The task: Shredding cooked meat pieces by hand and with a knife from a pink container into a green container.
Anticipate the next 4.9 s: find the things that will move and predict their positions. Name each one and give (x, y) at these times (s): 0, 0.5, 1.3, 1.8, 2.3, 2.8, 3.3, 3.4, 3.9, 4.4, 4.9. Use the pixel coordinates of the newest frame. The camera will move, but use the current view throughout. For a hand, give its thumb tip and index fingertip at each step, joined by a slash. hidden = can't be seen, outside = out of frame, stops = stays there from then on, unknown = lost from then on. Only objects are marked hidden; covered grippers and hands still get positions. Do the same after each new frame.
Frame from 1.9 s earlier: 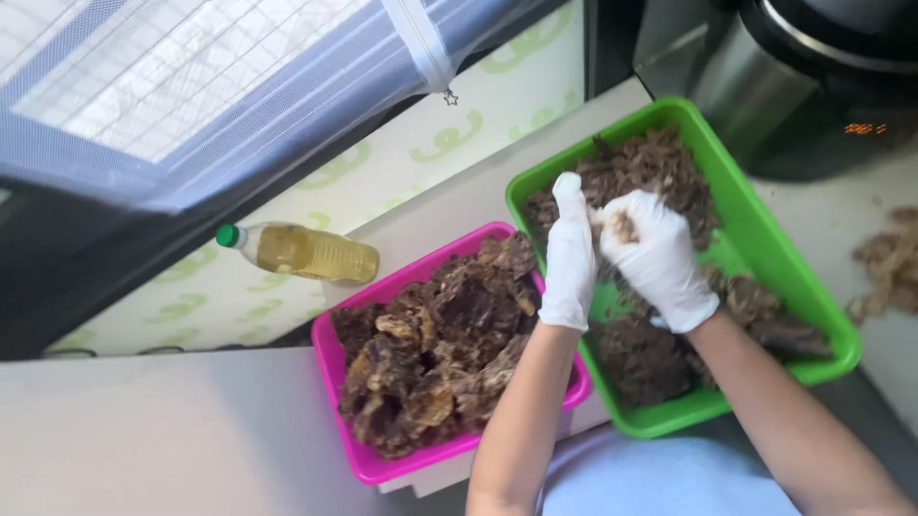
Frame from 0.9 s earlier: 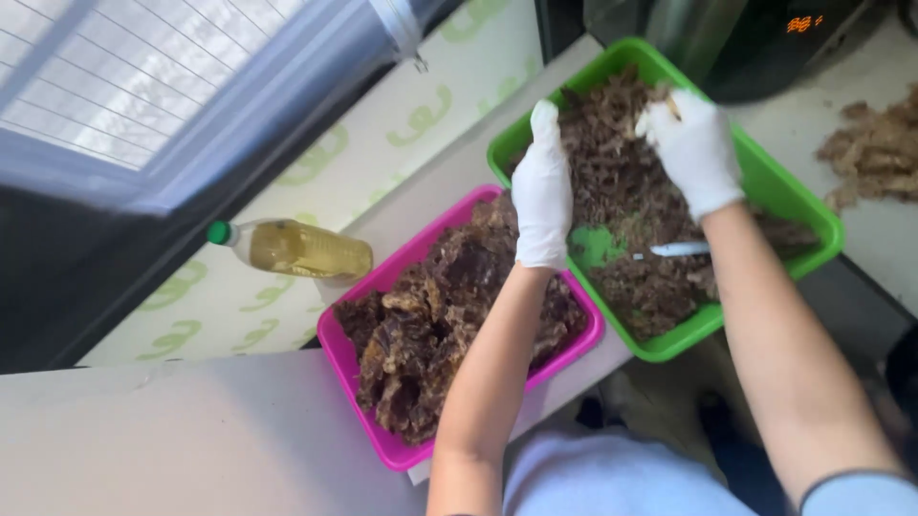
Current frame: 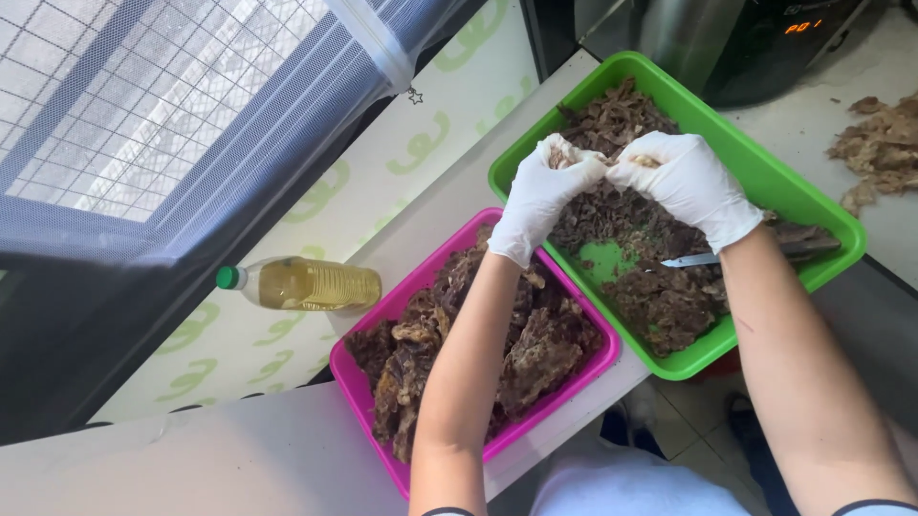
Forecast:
piece of cooked meat: (620, 161) (660, 152) (648, 129) (623, 125) (650, 132) (630, 127) (607, 157) (597, 174) (630, 160) (622, 173) (624, 166)
left hand: (599, 164)/(576, 161) (625, 192)/(588, 184) (588, 110)/(592, 126) (605, 112)/(596, 143) (566, 98)/(574, 112) (546, 79)/(598, 95) (600, 110)/(616, 88) (597, 97)/(597, 73) (623, 182)/(614, 160) (623, 178)/(617, 162) (607, 165)/(619, 174)
right hand: (609, 177)/(615, 174) (643, 148)/(635, 147) (622, 132)/(617, 123) (602, 135)/(611, 118) (633, 97)/(622, 112) (634, 117)/(616, 95) (591, 153)/(590, 153) (579, 172)/(576, 175) (641, 119)/(624, 122) (632, 184)/(631, 163) (626, 164)/(622, 149)

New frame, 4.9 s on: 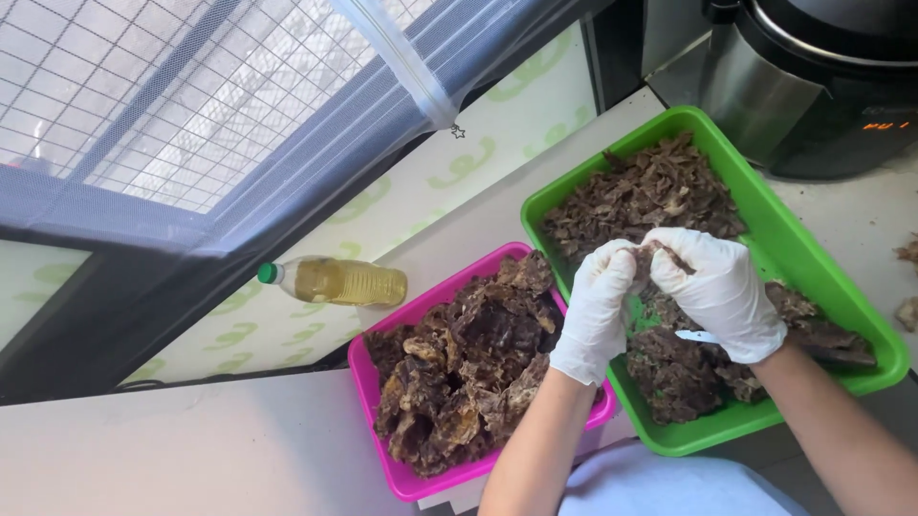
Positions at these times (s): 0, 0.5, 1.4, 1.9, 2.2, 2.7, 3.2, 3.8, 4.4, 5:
small black-handled knife: (709, 338) (709, 338) (762, 324) (665, 316) (677, 300) (660, 355) (640, 399) (623, 381) (621, 392) (648, 276)
piece of cooked meat: (648, 257) (628, 252) (583, 278) (637, 285) (638, 275) (617, 263) (612, 284) (645, 311) (622, 270) (647, 268)
left hand: (629, 254)/(643, 262) (597, 252)/(620, 270) (561, 235)/(589, 276) (617, 269)/(635, 271) (641, 285)/(648, 273) (625, 276)/(615, 281) (617, 307)/(605, 304) (650, 335)/(646, 331) (613, 275)/(615, 275) (631, 269)/(638, 264)
right hand: (652, 255)/(651, 238) (628, 247)/(624, 234) (785, 348)/(781, 336) (680, 350)/(686, 320) (700, 335)/(707, 295) (700, 390)/(694, 349) (705, 399)/(690, 360) (688, 373)/(687, 351) (694, 406)/(689, 378) (638, 299)/(645, 269)

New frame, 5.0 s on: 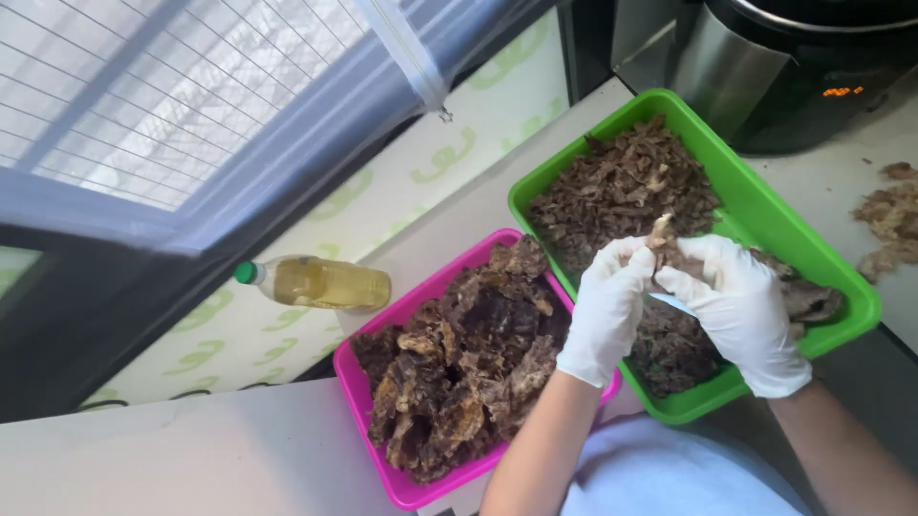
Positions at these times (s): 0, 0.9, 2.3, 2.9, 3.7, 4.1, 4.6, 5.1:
piece of cooked meat: (666, 249) (655, 275) (612, 246) (604, 254) (572, 246) (578, 240) (597, 266) (603, 300)
left hand: (646, 252)/(652, 248) (639, 279)/(649, 261) (636, 243)/(620, 248) (626, 243)/(621, 256) (575, 232)/(571, 244) (586, 225)/(583, 234) (617, 260)/(611, 265) (603, 294)/(596, 296)
right hand: (663, 277)/(667, 249) (673, 267)/(656, 265) (646, 253)/(648, 234) (691, 212)/(687, 209) (679, 209)/(670, 192) (638, 223)/(623, 189) (648, 232)/(647, 220) (692, 221)/(679, 210)

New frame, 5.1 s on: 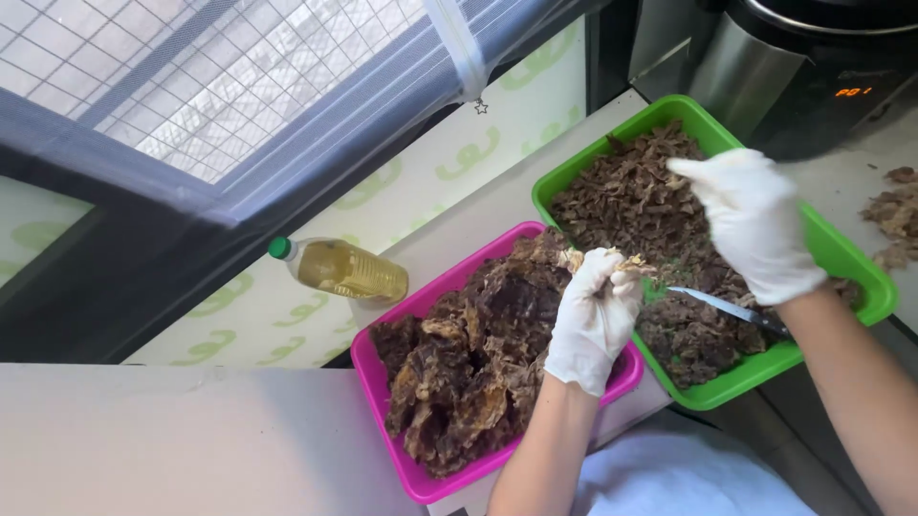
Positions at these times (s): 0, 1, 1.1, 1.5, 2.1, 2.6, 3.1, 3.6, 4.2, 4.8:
piece of cooked meat: (608, 264) (716, 214) (718, 213) (778, 227) (774, 220) (675, 273) (660, 296) (677, 287) (737, 199) (698, 204)
left hand: (608, 258)/(601, 260) (698, 195)/(721, 222) (705, 196)/(728, 223) (752, 202)/(774, 238) (774, 241)/(757, 219) (675, 283)/(666, 263) (654, 297)/(655, 279) (684, 289)/(681, 279) (650, 245)/(654, 243) (627, 195)/(644, 180)
right hand: (692, 183)/(680, 172) (882, 186)/(895, 180) (886, 187)/(899, 181) (836, 224)/(823, 185) (769, 224)/(756, 212) (668, 276)/(667, 257) (667, 307)/(663, 281) (694, 283)/(697, 278) (736, 177)/(719, 192) (708, 183)/(690, 192)

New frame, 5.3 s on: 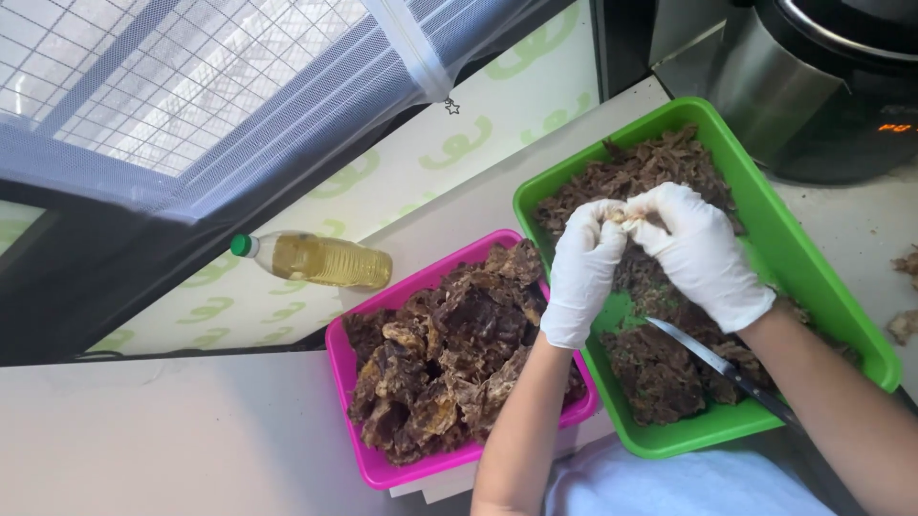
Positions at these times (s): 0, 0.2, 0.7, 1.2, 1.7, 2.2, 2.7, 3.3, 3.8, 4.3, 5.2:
piece of cooked meat: (624, 218) (614, 232) (622, 247) (587, 266) (626, 254) (674, 276) (658, 297) (642, 300) (559, 307) (655, 288) (604, 317)
left hand: (620, 225)/(623, 215) (620, 233)/(616, 228) (598, 229)/(618, 255) (580, 232)/(585, 270) (616, 234)/(625, 244) (662, 278)/(676, 271) (623, 269)/(652, 296) (613, 285)/(641, 300) (542, 270)/(566, 319) (637, 260)/(635, 274) (583, 312)/(581, 300)
right hand: (631, 224)/(634, 211) (629, 243)/(632, 233) (633, 242)/(643, 240) (705, 230)/(686, 224) (782, 247)/(776, 225) (669, 294)/(669, 275) (664, 298)/(672, 287) (659, 295)/(656, 292) unknown

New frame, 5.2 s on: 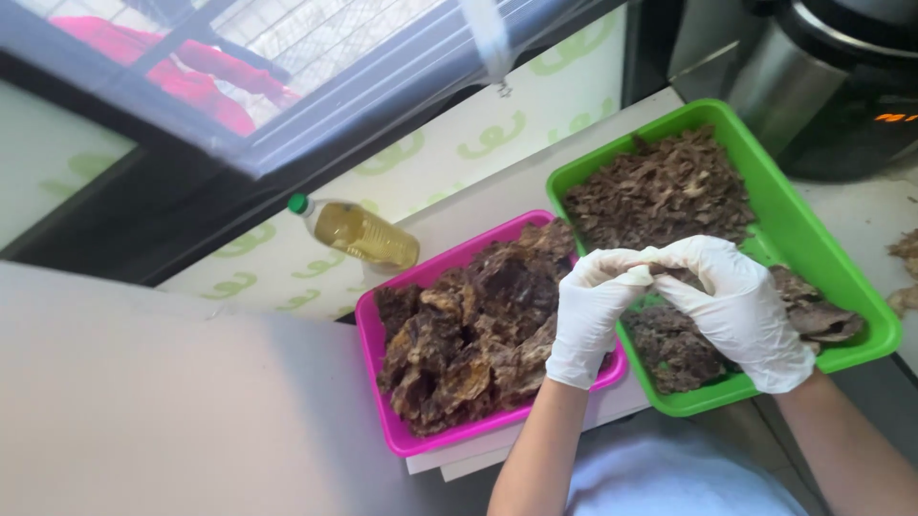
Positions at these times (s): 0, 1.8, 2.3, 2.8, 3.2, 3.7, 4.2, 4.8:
piece of cooked meat: (666, 274) (669, 265) (724, 250) (733, 213) (705, 225) (696, 236) (714, 225) (715, 259)
left hand: (642, 272)/(639, 263) (645, 225)/(647, 237) (682, 220)/(690, 251) (626, 173)/(664, 182) (697, 224)/(689, 217) (673, 214)/(672, 216) (698, 226)/(694, 223) (701, 269)/(682, 271)
right hand: (659, 281)/(657, 256) (691, 280)/(688, 269) (745, 261)/(719, 253) (750, 231)/(722, 220) (709, 227)/(714, 216) (697, 250)/(703, 239) (728, 229)/(726, 215) (741, 272)/(746, 263)

